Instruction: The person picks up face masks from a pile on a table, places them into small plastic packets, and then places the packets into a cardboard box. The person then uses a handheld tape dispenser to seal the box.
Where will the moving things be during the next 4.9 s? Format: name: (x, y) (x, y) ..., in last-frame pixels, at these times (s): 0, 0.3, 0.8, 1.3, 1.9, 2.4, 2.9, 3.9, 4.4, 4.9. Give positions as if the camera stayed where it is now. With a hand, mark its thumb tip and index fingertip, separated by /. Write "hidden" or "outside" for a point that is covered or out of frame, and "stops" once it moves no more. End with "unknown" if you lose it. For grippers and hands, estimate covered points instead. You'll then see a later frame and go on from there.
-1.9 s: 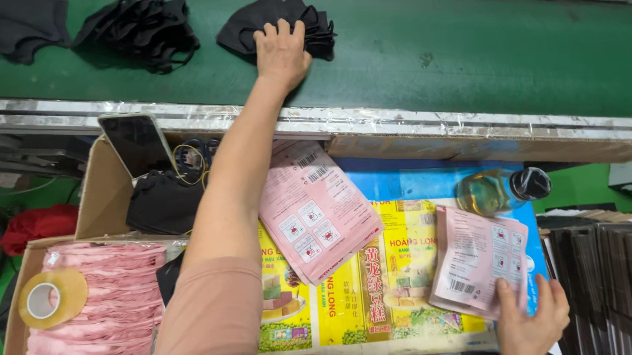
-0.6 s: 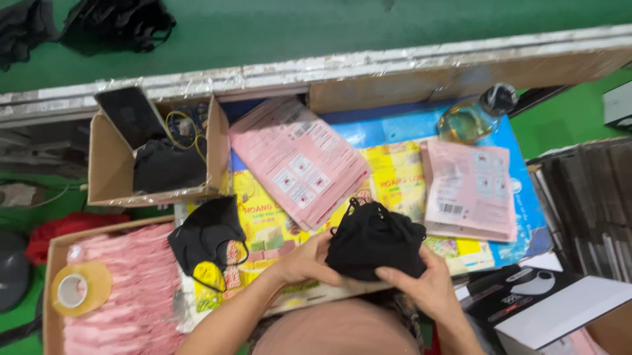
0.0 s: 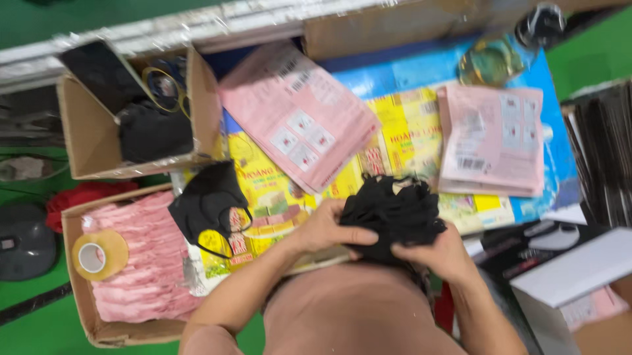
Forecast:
stack of black face masks: (392, 217) (375, 232) (408, 210) (381, 238) (414, 179) (382, 171) (420, 223) hidden hidden hidden
pink plastic mask packet: (296, 116) (296, 116) (296, 116) (296, 116) (301, 113) (345, 125) (359, 160) (418, 299) (423, 275) (427, 251)
left hand: (367, 237)/(372, 222) (356, 236)/(359, 195) (316, 186)/(374, 226) (372, 235)/(381, 206) (340, 173)/(340, 159) (340, 174)/(342, 164) (382, 215)/(378, 205) (422, 276)/(417, 267) (397, 243)/(403, 236) (394, 224)/(389, 216)
right hand: (397, 254)/(398, 221) (384, 240)/(394, 193) (417, 234)/(413, 203) (384, 235)/(393, 198) (391, 194)/(390, 180) (371, 189)/(372, 167) (392, 216)/(397, 197) (430, 274)/(428, 260) (437, 272)/(436, 263) (451, 278)/(452, 270)

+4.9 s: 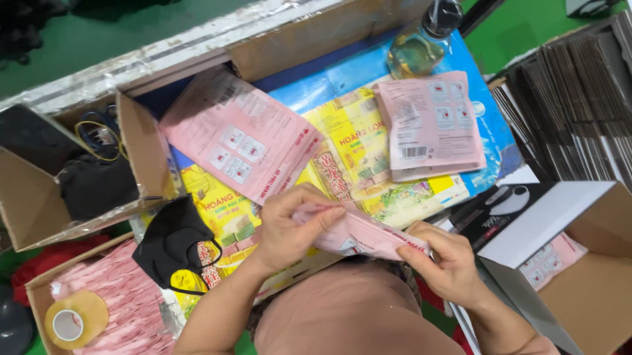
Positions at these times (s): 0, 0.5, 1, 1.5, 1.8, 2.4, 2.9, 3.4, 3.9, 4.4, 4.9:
stack of black face masks: hidden hidden hidden hidden hidden outside outside (362, 198) (394, 195) (334, 205) (352, 203)
stack of filled pink packets: (432, 126) (432, 126) (428, 172) (508, 288) (617, 295) hidden hidden hidden (536, 254) stops
pink plastic mask packet: (360, 234) (437, 120) (430, 169) (508, 312) (615, 300) hidden hidden hidden hidden hidden hidden
left hand: (340, 213)/(335, 206) (405, 125)/(377, 119) (378, 202)/(375, 143) (399, 290)/(420, 206) (376, 262)/(395, 202) (203, 21)/outside outside (345, 213)/(367, 149) (265, 174)/(329, 195) (321, 220)/(317, 179) (328, 220)/(324, 183)
right hand: (407, 252)/(407, 245) (448, 141)/(470, 118) (418, 213)/(440, 171) (455, 253)/(478, 228) (559, 321)/(577, 301) (478, 258)/(474, 258) (390, 228)/(400, 210) (365, 202)/(365, 169) (383, 200)/(384, 173) (345, 220)/(355, 170) (354, 216)/(364, 170)

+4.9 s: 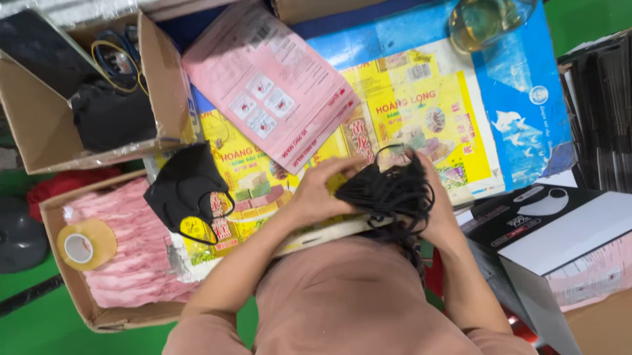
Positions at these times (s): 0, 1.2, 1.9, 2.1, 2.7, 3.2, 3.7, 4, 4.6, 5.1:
stack of black face masks: (387, 192) (397, 232) (365, 188) (400, 144) (414, 157) hidden hidden hidden hidden hidden
pink plastic mask packet: (271, 86) (271, 86) (284, 88) (291, 92) (336, 111) (380, 207) (425, 254) (418, 259) (419, 210) (473, 134)
left hand: (357, 205)/(359, 164) (363, 216)/(378, 198) (314, 134)/(314, 133) (325, 142)/(326, 135) (360, 174)/(357, 168) (418, 260)/(423, 240) (423, 249)/(416, 238) (426, 247)/(430, 238) (392, 172)/(391, 167) outside
right hand: (386, 205)/(408, 157) (392, 218)/(410, 173) (383, 189)/(385, 164) (374, 172)/(374, 148) (383, 164)/(375, 153) (384, 235)/(383, 210) (453, 252)/(449, 220) (428, 248)/(429, 230) (473, 232)/(472, 220) (488, 145)/(526, 121)

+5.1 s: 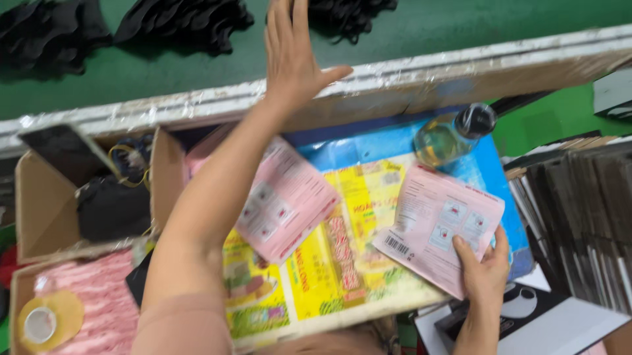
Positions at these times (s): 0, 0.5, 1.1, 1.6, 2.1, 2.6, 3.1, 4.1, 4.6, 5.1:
stack of black face masks: (348, 16) outside (354, 246) (342, 290) (386, 284) (361, 288) (371, 338) (382, 248) (384, 247) hidden
pink plastic mask packet: (281, 197) (281, 197) (281, 197) (281, 197) (281, 197) (281, 197) (281, 197) (289, 199) (323, 201) (338, 263)
left hand: (347, 66)/outside (388, 5)/outside (322, 289)/(326, 218) (313, 305)/(304, 235) (326, 299)/(314, 252) (333, 332)/(343, 281) (359, 342)/(376, 322) (320, 237)/(321, 231) (341, 255)/(337, 253) (369, 321)/(371, 303)
right hand: (453, 240)/(482, 219) (435, 242)/(464, 224) (366, 268)/(374, 245) (359, 298)/(372, 253) (380, 286)/(377, 263) (375, 308)/(383, 284) (368, 308)/(369, 271) (355, 260)/(361, 235) (357, 260)/(357, 243) (374, 308)/(367, 279)

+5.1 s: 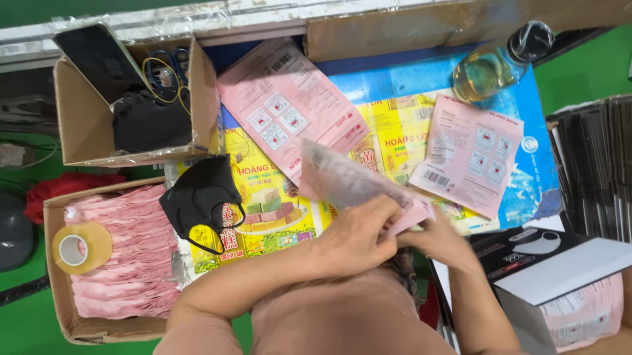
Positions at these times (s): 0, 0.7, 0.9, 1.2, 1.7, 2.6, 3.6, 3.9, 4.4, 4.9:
stack of black face masks: hidden hidden hidden hidden hidden outside (411, 247) (358, 202) (353, 228) (357, 244)
pink plastic mask packet: (360, 187) (429, 260) (416, 274) (406, 256) (412, 229) (481, 165) (465, 163) stops
left hand: (392, 237)/(395, 219) (423, 255)/(420, 244) (424, 259)/(417, 245) (415, 242)/(415, 233) (376, 183)/(376, 184) outside (272, 169)/(333, 193) (326, 244)/(332, 188) (321, 244)/(327, 214) (339, 243)/(356, 214)
right hand: (391, 236)/(386, 209) (435, 257)/(438, 250) (429, 260)/(433, 249) (432, 260)/(434, 252) (466, 246)/(464, 229) (491, 188)/(540, 177) (385, 228)/(388, 201) (368, 234)/(375, 209) (351, 249)/(356, 220) (360, 225)/(359, 202)

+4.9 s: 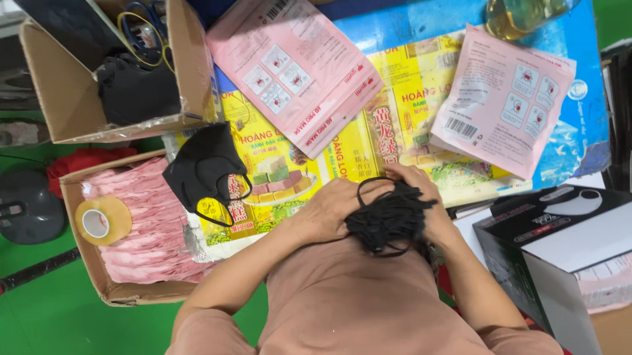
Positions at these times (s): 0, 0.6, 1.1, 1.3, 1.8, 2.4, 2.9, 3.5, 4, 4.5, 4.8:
stack of black face masks: (388, 217) (415, 141) (342, 164) (334, 155) (377, 237) hidden hidden hidden hidden hidden hidden
pink plastic mask packet: (294, 74) (309, 81) (307, 103) (326, 107) (360, 169) (420, 239) (409, 276) (403, 267) (429, 258) (542, 158) (489, 143)
left hand: (369, 217)/(386, 186) (330, 126)/(329, 117) (317, 133)/(313, 133) (315, 153)/(311, 156) (361, 201)/(358, 186) (416, 279)/(428, 229) (420, 263)/(412, 247) (422, 243)/(420, 235) (424, 241)/(430, 232) (517, 124)/(492, 91) (499, 125)/(469, 96)
right hand: (390, 196)/(388, 171) (393, 162)/(403, 141) (377, 168)/(360, 152) (353, 173)/(346, 157) (377, 212)/(367, 191) (409, 252)/(400, 232) (417, 239)/(413, 216) (432, 245)/(434, 230) (462, 267)/(469, 253) (530, 193)/(588, 165) (500, 162)/(560, 149)

